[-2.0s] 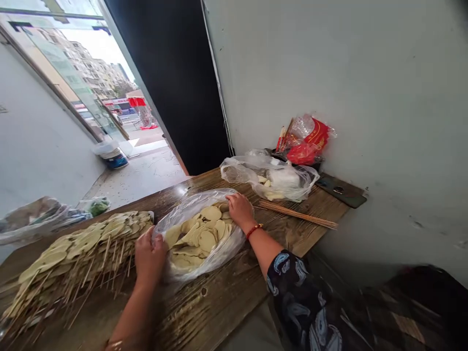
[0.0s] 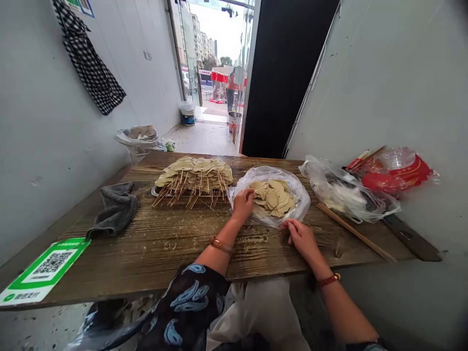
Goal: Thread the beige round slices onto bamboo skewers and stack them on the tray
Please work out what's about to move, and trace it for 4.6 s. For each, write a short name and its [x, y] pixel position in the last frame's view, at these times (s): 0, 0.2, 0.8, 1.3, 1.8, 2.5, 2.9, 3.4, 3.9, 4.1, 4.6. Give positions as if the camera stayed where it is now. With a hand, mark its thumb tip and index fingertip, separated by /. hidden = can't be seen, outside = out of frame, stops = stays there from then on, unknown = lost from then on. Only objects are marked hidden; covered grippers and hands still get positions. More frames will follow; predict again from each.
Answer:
bamboo skewer: [303, 239] [305, 248] stops
left hand: [251, 196]/[256, 193] [254, 202]/[258, 200] [251, 206]/[250, 205] [252, 219]/[252, 211] [250, 206]/[253, 206] [248, 209]/[250, 208] [254, 212]/[253, 215] [251, 206]/[253, 202] stops

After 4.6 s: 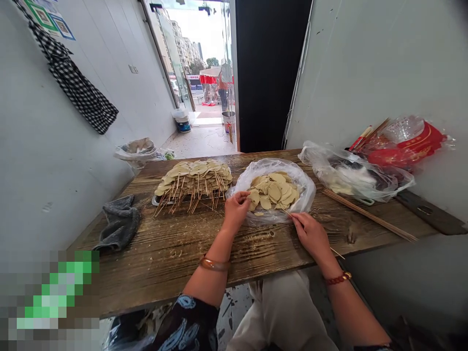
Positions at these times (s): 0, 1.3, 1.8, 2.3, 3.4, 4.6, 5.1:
bamboo skewer: [316, 236] [318, 235] [319, 237] [320, 238] [319, 237] hidden [299, 230]
beige round slice: hidden hidden hidden [266, 198] [257, 195] [265, 199] [264, 199]
left hand: [252, 199]/[251, 196] [271, 196]/[266, 193] [273, 192]/[274, 192] [270, 195]/[265, 190] [265, 199]/[264, 197] stops
right hand: [294, 219]/[288, 217] [301, 213]/[295, 212] [302, 213]/[295, 211] [301, 214]/[295, 212] [299, 216]/[294, 214] unknown

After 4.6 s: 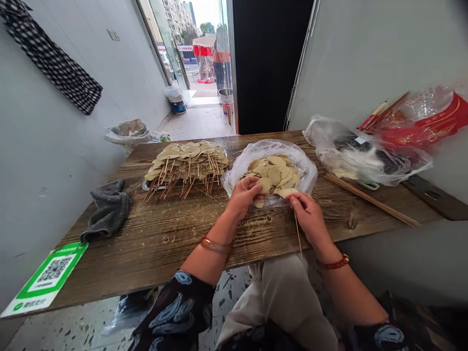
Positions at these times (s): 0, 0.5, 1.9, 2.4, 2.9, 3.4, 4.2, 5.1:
bamboo skewer: hidden [297, 217] [284, 229] [285, 229] [285, 230] [282, 227] [283, 228] [286, 235]
beige round slice: [261, 185] [260, 185] [262, 185] [262, 186] [265, 190] [266, 190] [270, 192] [279, 203]
left hand: [266, 185]/[262, 183] [263, 186]/[260, 182] [265, 187]/[262, 184] [269, 189]/[266, 187] [269, 189]/[266, 187] [267, 189]/[264, 188] [271, 192]/[266, 190] [282, 199]/[275, 210]

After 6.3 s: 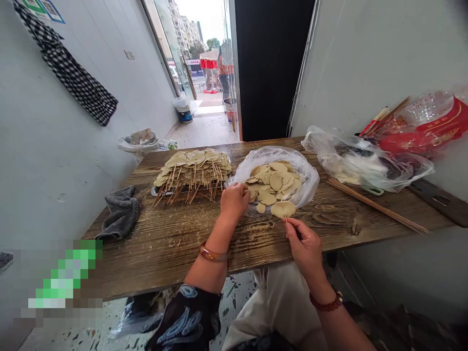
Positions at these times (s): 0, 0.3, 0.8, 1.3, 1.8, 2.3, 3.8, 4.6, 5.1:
beige round slice: [283, 209] [283, 210] [279, 212] [272, 216] stops
left hand: [247, 193]/[248, 193] [256, 187]/[253, 189] [261, 192]/[257, 186] [257, 188]/[255, 185] [255, 186]/[254, 186] [257, 187]/[255, 188] [259, 189]/[254, 188] [260, 191]/[254, 187] [259, 193]/[257, 187]
right hand: [288, 225]/[282, 222] [288, 226]/[282, 222] [285, 228]/[280, 225] [280, 230]/[273, 226] stops

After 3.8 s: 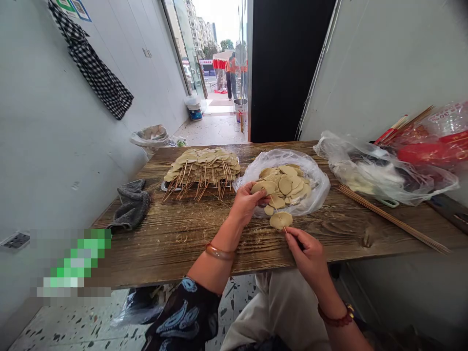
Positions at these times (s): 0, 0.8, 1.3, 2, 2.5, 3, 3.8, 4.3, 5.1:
beige round slice: [281, 220] [280, 220] [280, 221] [280, 218] [281, 218] [280, 219] [280, 218] [281, 216] [289, 214]
beige round slice: [260, 188] [261, 190] [260, 191] [264, 193] [270, 191] [268, 193] [273, 194] [276, 198] [281, 200]
left hand: [270, 191]/[264, 189] [271, 193]/[264, 188] [269, 195]/[266, 189] [270, 198]/[271, 192] [273, 194]/[270, 191] [270, 194]/[268, 191] [273, 196]/[271, 194] [277, 198]/[275, 196] [285, 204]/[282, 203]
right hand: [288, 236]/[282, 230] [287, 235]/[281, 229] [287, 235]/[280, 231] [286, 232]/[279, 228] [287, 233]/[280, 229] [286, 233]/[279, 228] [286, 231]/[280, 228] [286, 230]/[280, 228] [296, 227]/[289, 228]

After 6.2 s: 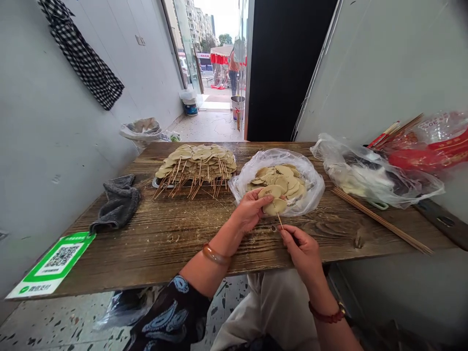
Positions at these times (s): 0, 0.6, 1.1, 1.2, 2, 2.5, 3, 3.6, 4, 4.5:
bamboo skewer: [287, 239] [291, 242] [298, 243] [301, 243] [302, 244] [300, 244] [299, 245] [297, 245] [294, 247] [291, 249]
beige round slice: [275, 207] [283, 215] [291, 217] [297, 216] [297, 216] [296, 216] [294, 216] [289, 218] [284, 221] [278, 225]
beige round slice: [271, 193] [280, 201] [288, 202] [295, 202] [296, 201] [293, 202] [291, 202] [285, 204] [278, 207] [271, 212]
beige round slice: hidden hidden hidden hidden hidden hidden [261, 193] [261, 192] [259, 186] [257, 183]
left hand: [278, 197]/[280, 192] [287, 205]/[291, 204] [256, 181]/[258, 182] [252, 181]/[254, 181] [267, 202]/[267, 201] [272, 197]/[274, 198] [263, 188]/[264, 187] [267, 193]/[262, 185] [262, 192]/[256, 173] [259, 185]/[256, 182]
right hand: [283, 231]/[277, 228] [286, 229]/[281, 228] [294, 231]/[290, 227] [298, 230]/[294, 227] [299, 230]/[293, 226] [298, 231]/[292, 226] [297, 231]/[291, 227] [293, 232]/[287, 228] [288, 235]/[282, 232] [285, 237]/[278, 236]

